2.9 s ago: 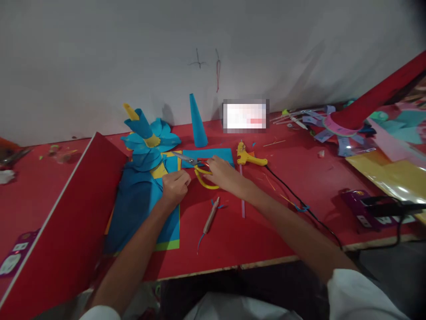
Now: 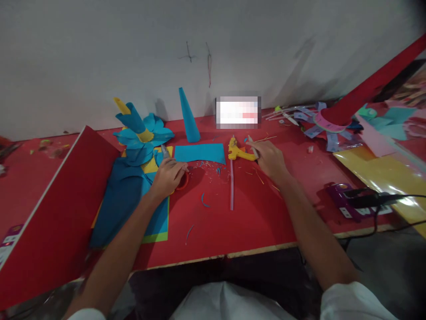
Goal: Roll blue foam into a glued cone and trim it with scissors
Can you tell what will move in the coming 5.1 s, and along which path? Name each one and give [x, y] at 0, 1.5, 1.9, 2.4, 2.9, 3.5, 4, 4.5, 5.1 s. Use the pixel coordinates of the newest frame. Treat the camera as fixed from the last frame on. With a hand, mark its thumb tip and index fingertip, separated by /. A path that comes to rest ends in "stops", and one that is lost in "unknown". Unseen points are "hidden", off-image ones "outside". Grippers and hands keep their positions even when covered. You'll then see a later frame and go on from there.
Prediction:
scissors with yellow and red handles: [170, 160] [168, 161] [168, 161] [168, 160] [167, 160] [168, 155] [168, 169] [176, 172] [183, 176]
craft knife: [254, 148] [244, 173] [244, 173] [244, 173] [251, 170] hidden hidden [255, 167] [255, 167]
yellow hot glue gun: [237, 152] [238, 153] [261, 146] [268, 147] stops
left hand: [185, 167]/[188, 171] [186, 167]/[188, 171] [186, 167]/[188, 171] [186, 168]/[188, 171] [185, 167]/[188, 168] [176, 162]/[179, 161] [162, 160]/[158, 156] [169, 161]/[174, 158] [164, 161]/[168, 154]
right hand: [257, 152]/[246, 145] [249, 157]/[250, 157] [264, 153]/[267, 151] [241, 160]/[241, 151] [251, 161]/[249, 148] [227, 168]/[226, 165] [235, 162]/[235, 163] [207, 195]/[198, 186] [200, 199]/[198, 193]

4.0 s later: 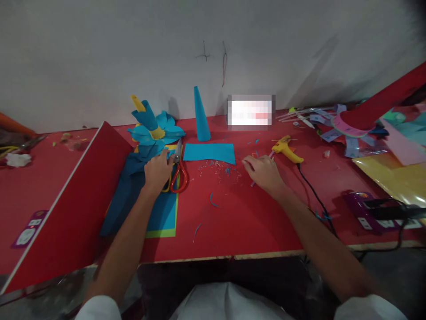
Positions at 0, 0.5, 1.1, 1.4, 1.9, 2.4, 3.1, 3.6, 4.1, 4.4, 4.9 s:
scissors with yellow and red handles: [178, 165] [186, 169] [193, 174] [193, 174] [193, 174] [193, 173] stops
left hand: [173, 156]/[169, 153] [180, 158]/[184, 155] [174, 158]/[179, 151] [177, 158]/[176, 149] [176, 164]/[177, 145] [177, 165]/[180, 145] [177, 167]/[184, 147] [179, 167]/[187, 152] [179, 170]/[188, 153] [181, 171]/[189, 156] [177, 173]/[191, 156]
right hand: [245, 162]/[245, 163] [217, 193]/[207, 184] [209, 198]/[207, 191] [209, 194]/[213, 190] stops

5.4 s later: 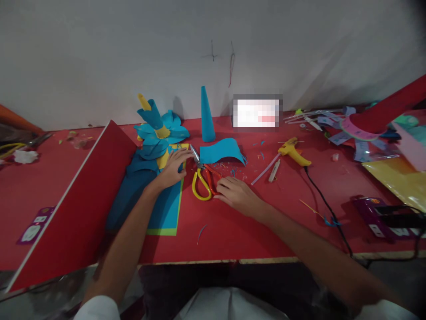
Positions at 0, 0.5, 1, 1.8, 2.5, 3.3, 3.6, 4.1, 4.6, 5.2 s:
stack of blue and yellow sheets: [149, 192] [149, 192] [149, 192] [149, 192] [149, 192] [145, 189] [145, 187] [144, 187] [160, 196] [170, 197]
lime green sheet: [162, 232] [162, 232] [162, 232] [162, 232] [162, 232] [162, 229] [164, 227] [162, 229] [170, 242] [176, 246]
left hand: [183, 171]/[196, 157] [183, 163]/[188, 151] [182, 164]/[188, 151] [179, 161]/[187, 152] [182, 178]/[193, 159] [179, 174]/[188, 168] [176, 163]/[180, 159] [174, 163]/[175, 152] [192, 171]/[195, 171] [202, 175]/[207, 175]
right hand: [214, 196]/[219, 194] [214, 197]/[219, 194] [214, 197]/[218, 194] [215, 196]/[218, 194] [215, 196]/[219, 194] [215, 196]/[219, 194] [215, 196]/[218, 193] [215, 195]/[218, 193] [216, 195]/[209, 190] [213, 206]/[202, 195]

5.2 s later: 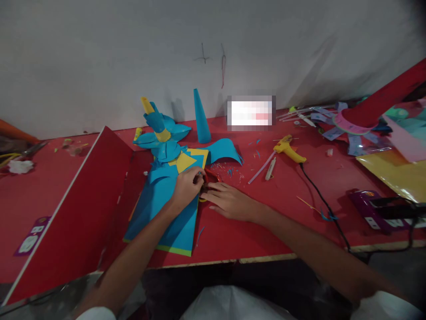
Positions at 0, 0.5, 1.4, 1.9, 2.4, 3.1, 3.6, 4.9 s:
stack of blue and yellow sheets: [167, 201] [167, 201] [166, 201] [166, 202] [167, 202] [166, 200] [163, 201] [157, 203]
lime green sheet: [175, 250] [175, 250] [174, 250] [174, 251] [174, 250] [193, 226] [197, 208] [219, 202]
left hand: [200, 177]/[204, 177] [202, 175]/[205, 171] [201, 171]/[203, 169] [202, 171]/[203, 169] [201, 172]/[203, 169] [202, 174]/[204, 168] [195, 172]/[198, 164] [192, 184]/[210, 171]
right hand: [211, 207]/[200, 197] [210, 207]/[200, 198] [208, 206]/[199, 198] [209, 205]/[199, 197] [209, 206]/[199, 197] [206, 205]/[195, 195] [212, 199]/[199, 195] [231, 174]/[227, 174]

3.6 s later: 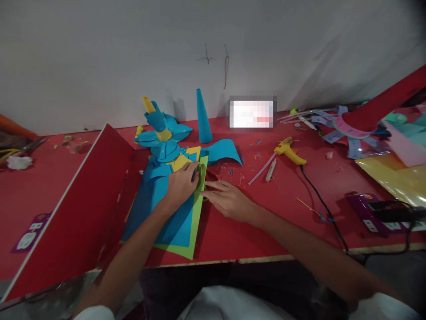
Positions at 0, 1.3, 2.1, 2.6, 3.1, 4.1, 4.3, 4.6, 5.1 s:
stack of blue and yellow sheets: [163, 200] [158, 201] [146, 199] stops
lime green sheet: [198, 207] [220, 201] [224, 181] [223, 177] [222, 186] [228, 179] [230, 181] [227, 169] [225, 158]
left hand: [196, 172]/[199, 164] [193, 183]/[211, 171] [188, 168]/[191, 158] [189, 164]/[185, 151] [184, 159]/[187, 151] [208, 186]/[209, 181] [207, 186]/[209, 186] [202, 177]/[202, 178] [197, 168]/[197, 170]
right hand: [212, 199]/[200, 195] [231, 175]/[228, 174] [238, 167]/[235, 162] [239, 170]/[234, 158] [236, 169]/[230, 161] [246, 158]/[246, 156] [246, 159]/[244, 157] [245, 161]/[242, 155] [240, 162]/[238, 158]

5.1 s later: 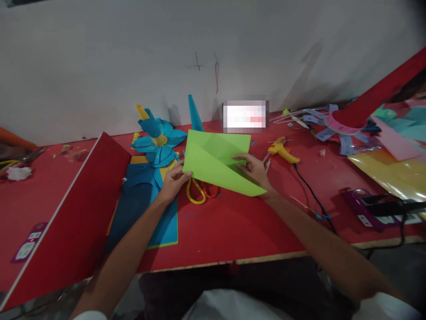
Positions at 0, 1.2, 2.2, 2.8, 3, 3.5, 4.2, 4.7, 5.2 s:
lime green sheet: [220, 161] [212, 178] [214, 180] stops
left hand: [192, 172]/[193, 174] [192, 170]/[187, 158] [189, 168]/[182, 171] [188, 169]/[189, 162] [188, 169]/[189, 163] stops

